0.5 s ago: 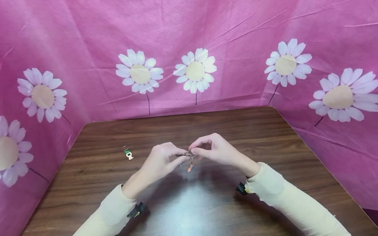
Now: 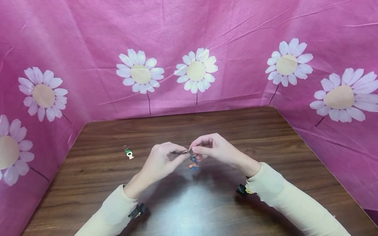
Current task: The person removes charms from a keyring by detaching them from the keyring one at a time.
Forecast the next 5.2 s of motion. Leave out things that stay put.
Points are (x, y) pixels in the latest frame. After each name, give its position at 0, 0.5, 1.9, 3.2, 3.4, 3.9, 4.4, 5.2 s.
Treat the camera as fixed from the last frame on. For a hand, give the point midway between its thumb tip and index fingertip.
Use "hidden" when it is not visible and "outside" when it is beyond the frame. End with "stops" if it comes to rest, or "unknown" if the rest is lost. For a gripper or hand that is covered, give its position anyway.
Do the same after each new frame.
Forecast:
blue charm: (194, 159) (192, 165) (184, 159) (181, 165) (177, 167) (177, 167) (178, 168) (174, 162)

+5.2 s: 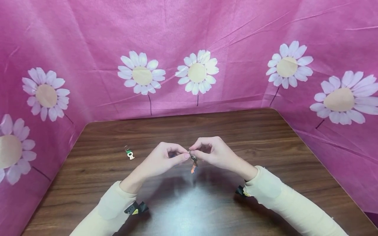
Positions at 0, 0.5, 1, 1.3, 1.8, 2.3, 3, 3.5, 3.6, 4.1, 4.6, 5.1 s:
blue charm: (175, 162) (173, 158) (174, 159) (173, 158) (173, 156) (171, 154) (168, 152) (170, 154) (170, 153) hidden hidden hidden
left hand: (193, 159) (193, 161) (193, 162) (192, 160) (192, 159) (192, 150) (190, 151) stops

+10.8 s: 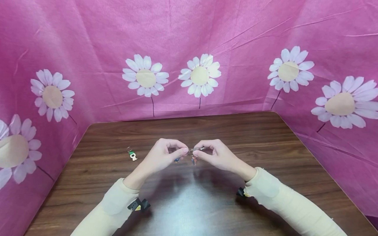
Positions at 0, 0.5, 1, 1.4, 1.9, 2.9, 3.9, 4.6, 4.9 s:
keyring with key and orange charm: (194, 154) (195, 156) (200, 157) (205, 157) (204, 157) (201, 159) (199, 155) (198, 156) (196, 156)
blue charm: (177, 159) (176, 159) (159, 161) (127, 174) (119, 168) (121, 160) stops
left hand: (191, 153) (191, 151) (172, 153) (137, 164) (125, 158) (121, 153) (188, 157) (193, 157) (191, 155)
right hand: (197, 155) (197, 158) (201, 159) (207, 159) (206, 160) (204, 162) (201, 157) (199, 159) (199, 160)

